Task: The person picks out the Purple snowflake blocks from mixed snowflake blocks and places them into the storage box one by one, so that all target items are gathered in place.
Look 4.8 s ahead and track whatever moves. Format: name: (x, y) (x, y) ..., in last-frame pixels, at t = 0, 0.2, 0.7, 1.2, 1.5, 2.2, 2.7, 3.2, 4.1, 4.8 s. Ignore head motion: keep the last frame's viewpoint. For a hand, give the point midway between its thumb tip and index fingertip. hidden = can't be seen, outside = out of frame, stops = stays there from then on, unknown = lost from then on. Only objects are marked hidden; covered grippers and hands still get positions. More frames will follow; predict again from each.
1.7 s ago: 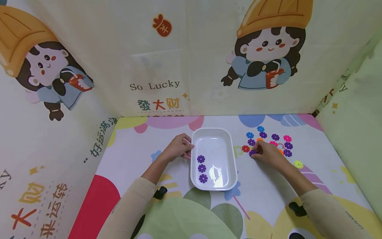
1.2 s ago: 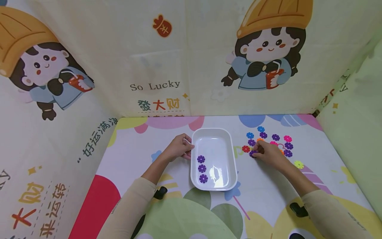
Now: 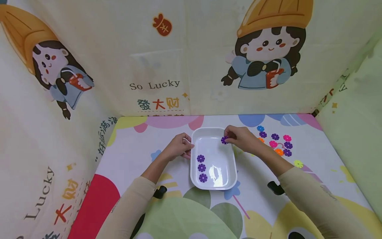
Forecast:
purple snowflake block: (224, 140) (218, 141) (207, 144) (202, 146) stops
right hand: (225, 140) (218, 141) (206, 143) (201, 146) (202, 147) (201, 147) (201, 149) (202, 149) (228, 143) (264, 147)

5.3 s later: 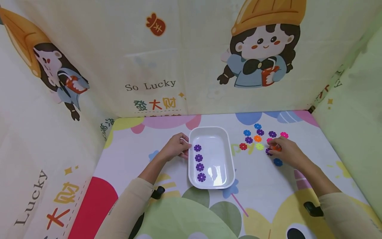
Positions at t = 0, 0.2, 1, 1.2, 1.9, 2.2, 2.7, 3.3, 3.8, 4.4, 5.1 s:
purple snowflake block: (269, 151) (268, 151) (269, 151) (268, 151) (263, 149) (257, 147) (243, 147) (224, 151) (214, 159) (210, 168) (210, 173)
right hand: (270, 150) (271, 152) (271, 152) (271, 152) (265, 149) (260, 148) (244, 148) (224, 152) (213, 161) (207, 170) (208, 175)

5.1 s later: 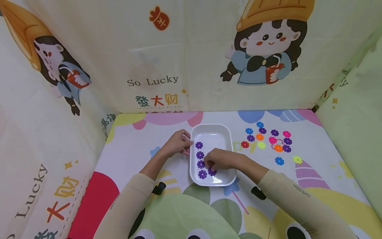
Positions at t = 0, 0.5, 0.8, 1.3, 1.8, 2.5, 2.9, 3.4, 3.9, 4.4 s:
right hand: (209, 173) (209, 175) (209, 175) (209, 172) (217, 165) (250, 144) (252, 140) stops

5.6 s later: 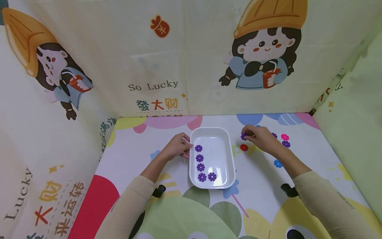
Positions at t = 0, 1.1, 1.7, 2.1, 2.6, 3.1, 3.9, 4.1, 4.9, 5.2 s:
purple snowflake block: (244, 137) (217, 150) (211, 157) (211, 161) (210, 164) stops
right hand: (244, 137) (216, 150) (210, 159) (208, 164) (207, 165) (207, 166) (207, 163) (209, 162) (242, 148) (261, 145)

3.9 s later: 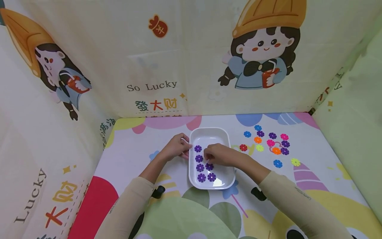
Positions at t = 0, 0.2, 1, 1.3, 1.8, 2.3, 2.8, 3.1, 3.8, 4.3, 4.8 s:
purple snowflake block: (285, 151) (285, 151) (285, 151) (285, 151) (284, 151) (284, 150) (284, 151) (286, 151) (285, 149) (271, 146) (249, 143)
right hand: (206, 164) (208, 163) (241, 148) (261, 145) (281, 149) (285, 152) (286, 152) (288, 153) (288, 151) (272, 146) (250, 143)

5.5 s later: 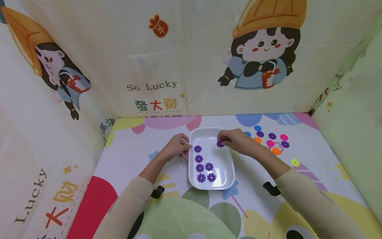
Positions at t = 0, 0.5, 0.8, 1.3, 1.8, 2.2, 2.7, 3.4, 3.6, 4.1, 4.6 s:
purple snowflake block: (220, 143) (211, 150) (209, 154) (208, 155) stops
right hand: (220, 144) (209, 151) (207, 155) (205, 156) (205, 156) (204, 156) (204, 156) (215, 150) (222, 147) (248, 143) (275, 139)

